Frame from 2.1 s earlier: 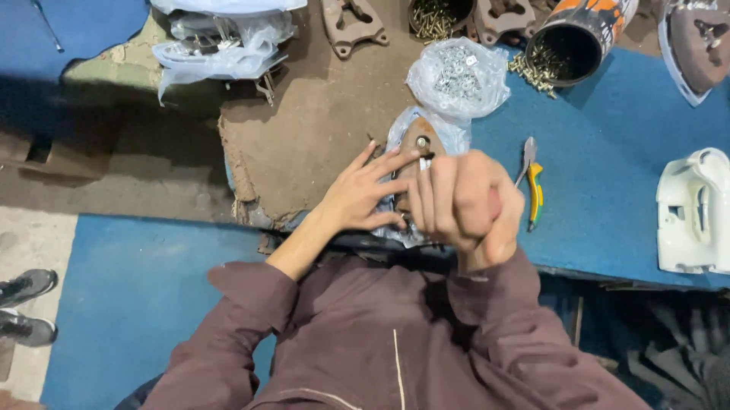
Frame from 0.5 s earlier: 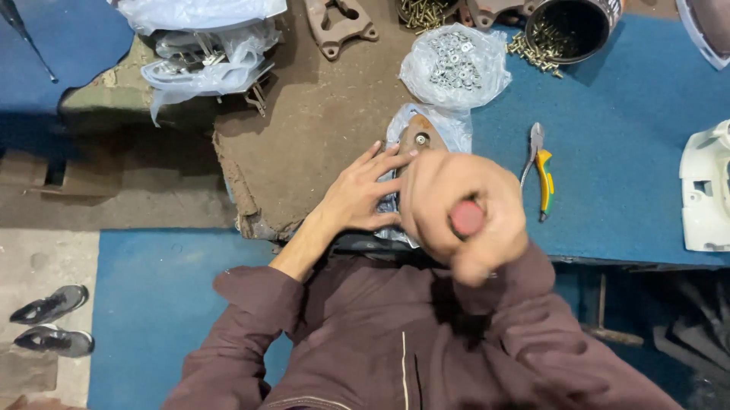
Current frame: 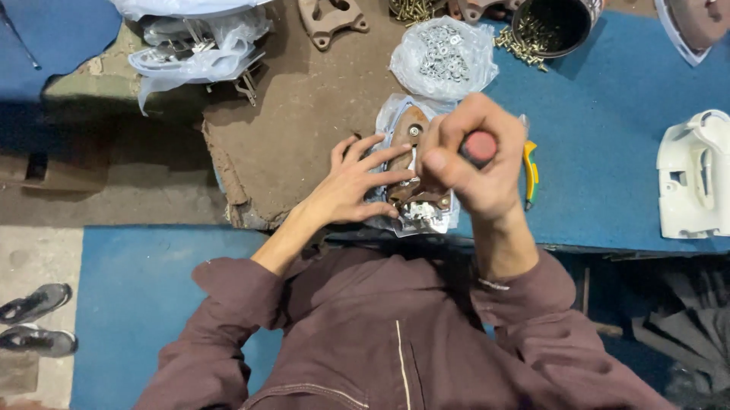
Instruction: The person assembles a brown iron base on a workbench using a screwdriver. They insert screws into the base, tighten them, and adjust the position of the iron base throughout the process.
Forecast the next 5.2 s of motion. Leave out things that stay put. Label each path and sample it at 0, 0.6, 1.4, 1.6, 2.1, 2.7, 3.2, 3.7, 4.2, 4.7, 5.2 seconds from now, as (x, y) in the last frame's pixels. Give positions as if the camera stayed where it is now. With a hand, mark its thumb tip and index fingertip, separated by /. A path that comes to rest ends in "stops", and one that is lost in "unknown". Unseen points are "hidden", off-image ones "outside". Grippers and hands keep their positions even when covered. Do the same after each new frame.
black screwdriver with red cap: (470, 157) (449, 69) (460, 88) (469, 88) (479, 66) (460, 205) (456, 214) (433, 194) (478, 202) (532, 177) (537, 202)
left hand: (401, 215)/(411, 174) (419, 122)/(424, 113) (419, 126)/(431, 135) (406, 200)/(416, 157) (395, 214)/(405, 177) (397, 207)/(398, 191) (394, 213)/(397, 187) (401, 217)/(404, 174) (407, 215)/(426, 176) (459, 204)/(465, 195) (445, 197)/(459, 179)
right hand: (429, 149)/(450, 154) outside/(465, 31) (424, 106)/(450, 113) (462, 122)/(476, 117) (444, 85)/(467, 98) (477, 210)/(496, 219) (464, 248)/(472, 229) (418, 244)/(441, 230) (491, 195)/(509, 204) (580, 128)/(576, 139) (631, 253)/(570, 215)

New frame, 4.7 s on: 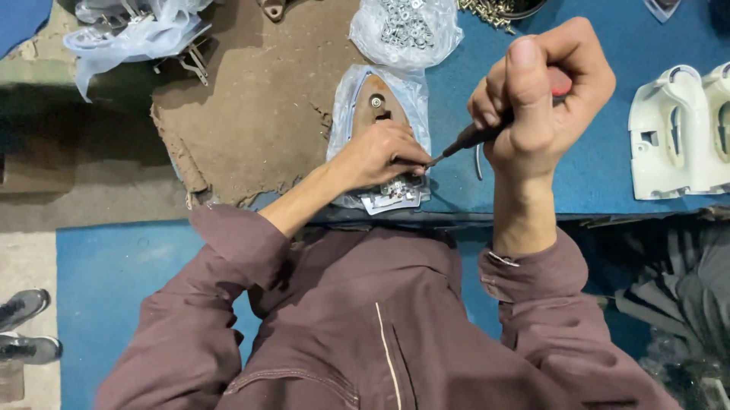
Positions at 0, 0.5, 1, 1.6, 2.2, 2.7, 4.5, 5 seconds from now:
black screwdriver with red cap: (485, 129) (489, 160) (465, 148) (475, 152) (481, 147) (464, 145) stops
iron base with brown plate attached: (382, 139) (384, 140) (381, 136) (386, 135) (389, 137) (407, 113) outside outside
left hand: (428, 173)/(433, 164) (412, 167)/(427, 147) (408, 155)/(421, 132) (406, 159)/(418, 135) (401, 193)/(402, 187) (413, 128)/(407, 122) unknown
right hand: (524, 64)/(526, 82) (575, 193)/(520, 162) (474, 72)/(483, 121) (474, 106)/(495, 148) (506, 170)/(512, 173) (462, 162)/(418, 175) (502, 128)/(502, 83) (580, 193)/(592, 174)

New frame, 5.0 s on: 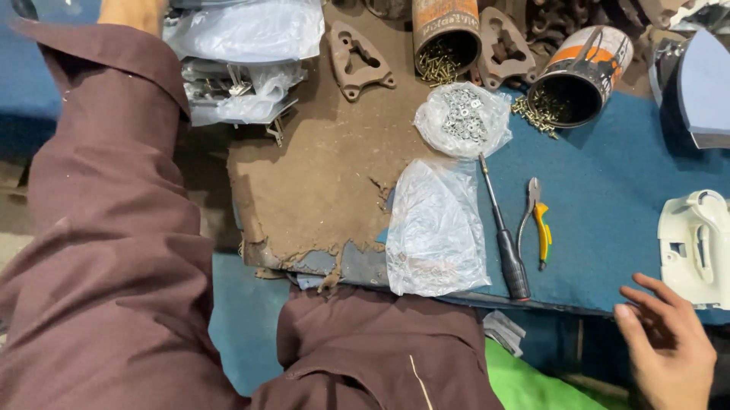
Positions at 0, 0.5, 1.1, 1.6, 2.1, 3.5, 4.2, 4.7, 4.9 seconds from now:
silver and blue iron soleplate: hidden (253, 77) (425, 232) (422, 228) (430, 234) (431, 231) (432, 229) (433, 229) (438, 231)
brown cast iron plate: (504, 48) (504, 48) (504, 48) (491, 47) (502, 93) (436, 223) (436, 221) (438, 221) (443, 229)
right hand: (618, 306)/(628, 289) (552, 258)/(549, 250) (529, 132)/(523, 126) (510, 48)/(518, 39) (505, 90)/(524, 88) (445, 273)/(459, 218) (448, 275)/(460, 221) (449, 274)/(460, 222) (486, 217)/(482, 203)

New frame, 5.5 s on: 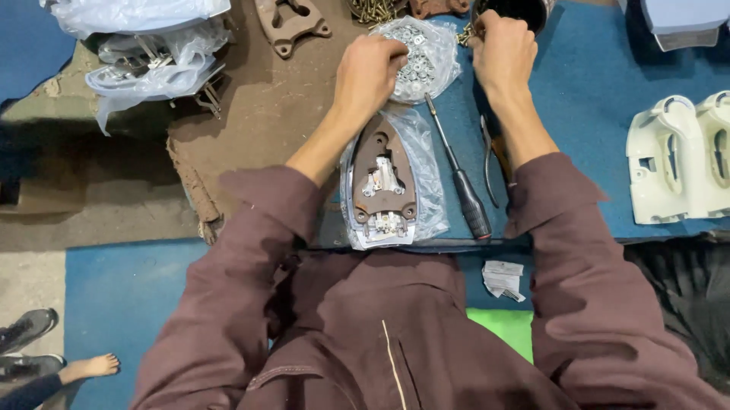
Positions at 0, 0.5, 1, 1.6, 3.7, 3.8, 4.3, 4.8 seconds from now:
black screwdriver with red cap: (460, 174) (460, 174) (464, 178) (469, 182) (398, 121) (398, 111) (404, 13) (368, 52)
brass screw: (472, 34) (430, 71) (408, 115) (382, 145) hidden hidden hidden hidden
small silver washer: (405, 55) (422, 59) (405, 116) (382, 146) hidden hidden hidden hidden
left hand: (402, 62)/(400, 53) (418, 59)/(419, 53) (400, 129)/(403, 110) (376, 149)/(379, 147) (385, 65)/(411, 53) (392, 81)/(429, 70) outside (381, 182)/(378, 152)
right hand: (473, 39)/(483, 33) (436, 78)/(439, 74) (405, 116)/(414, 111) (482, 231)/(494, 206) (380, 124)/(405, 126) (393, 123)/(399, 122) outside (381, 128)/(382, 112)

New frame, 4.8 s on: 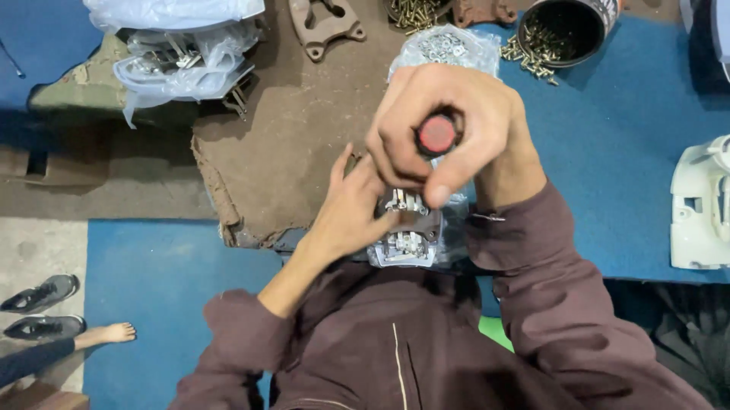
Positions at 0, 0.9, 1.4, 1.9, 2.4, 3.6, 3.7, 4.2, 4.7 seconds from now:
black screwdriver with red cap: (435, 137) (455, 127) (509, 197) (506, 214) (506, 214) (506, 214) (506, 214) (506, 214) (503, 234)
brass screw: hidden hidden hidden (539, 75) (528, 94) (450, 233) (441, 243) (435, 239) hidden
left hand: (412, 214)/(410, 179) (394, 267)/(399, 202) (397, 266)/(401, 203) (391, 223)/(389, 180) (443, 64)/(443, 60) (426, 198)/(436, 188) (389, 182)/(400, 174) (396, 208)/(403, 201) (441, 253)/(435, 248)
right hand: (435, 206)/(432, 174) (421, 81)/(443, 116) (443, 257)/(463, 262) (537, 84)/(548, 74) (523, 95)/(527, 89) (450, 238)/(458, 222) (445, 249)/(449, 233) (441, 242)/(444, 236) (484, 259)/(504, 232)

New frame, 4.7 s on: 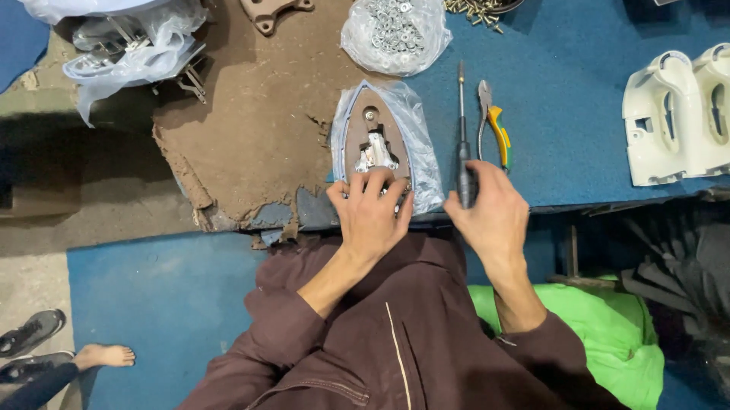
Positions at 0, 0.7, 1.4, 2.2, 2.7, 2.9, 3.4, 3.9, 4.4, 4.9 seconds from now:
black screwdriver with red cap: (464, 159) (532, 154) (455, 141) (445, 182) (467, 148) (516, 164) (587, 175) (569, 163) (557, 169) (514, 146)
brass screw: hidden hidden (396, 190) (402, 192) (409, 193) (418, 191) (454, 172) (462, 165) (465, 174) (446, 173)
small silver washer: hidden hidden hidden hidden hidden hidden hidden (402, 66) (421, 136) (403, 187)
left hand: (411, 191)/(405, 188) (408, 189)/(403, 194) (377, 165)/(372, 145) (500, 209)/(493, 198) (412, 196)/(412, 184) (404, 192)/(405, 182) (401, 180)/(398, 184) (413, 75)/(418, 64) (427, 142)/(427, 133) (403, 191)/(405, 186)
right hand: (455, 196)/(469, 165) (444, 167)/(452, 166) (403, 180)/(406, 179) (568, 143)/(593, 86) (461, 122)/(469, 95) (542, 138)/(538, 136) (633, 159)/(626, 162) (579, 139)/(589, 149) (556, 150)/(566, 163) (473, 134)/(514, 121)

